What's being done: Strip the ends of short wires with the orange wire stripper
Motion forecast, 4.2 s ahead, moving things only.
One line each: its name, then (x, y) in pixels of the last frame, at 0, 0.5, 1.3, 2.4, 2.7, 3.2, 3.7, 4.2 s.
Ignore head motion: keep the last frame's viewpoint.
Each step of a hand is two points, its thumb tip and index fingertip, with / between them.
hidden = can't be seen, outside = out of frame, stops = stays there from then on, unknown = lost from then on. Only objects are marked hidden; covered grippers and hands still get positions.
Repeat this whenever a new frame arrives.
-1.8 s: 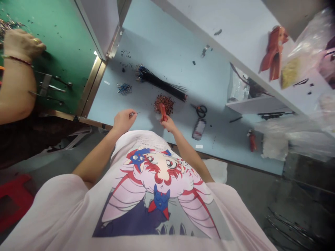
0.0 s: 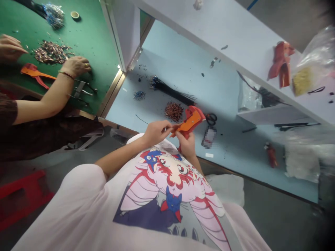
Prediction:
orange wire stripper: (189, 123) (195, 123) (209, 124) (189, 124) (193, 123) (204, 125) (197, 129) (192, 128)
short black wire: (156, 126) (157, 132) (164, 131) (156, 134) (162, 131) (158, 130) (162, 135) (161, 135)
left hand: (170, 129)/(170, 130) (172, 135)/(173, 136) (163, 132)/(164, 133) (162, 138)/(163, 133) (171, 132)/(170, 134) (171, 131)/(172, 132) (173, 135)/(176, 136) (170, 135)/(172, 136)
right hand: (176, 131)/(177, 127) (179, 132)/(181, 129) (193, 128)/(198, 124) (176, 131)/(180, 128) (179, 130)/(182, 126) (187, 130)/(191, 125) (180, 133)/(181, 132) (177, 133)/(178, 132)

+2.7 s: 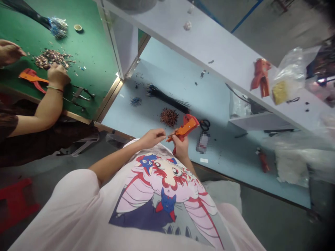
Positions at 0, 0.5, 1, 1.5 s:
orange wire stripper: (186, 128) (195, 130) (189, 134) (185, 133)
right hand: (173, 135)/(176, 131) (180, 135)/(183, 130) (173, 137)/(174, 137) (171, 138)/(172, 137)

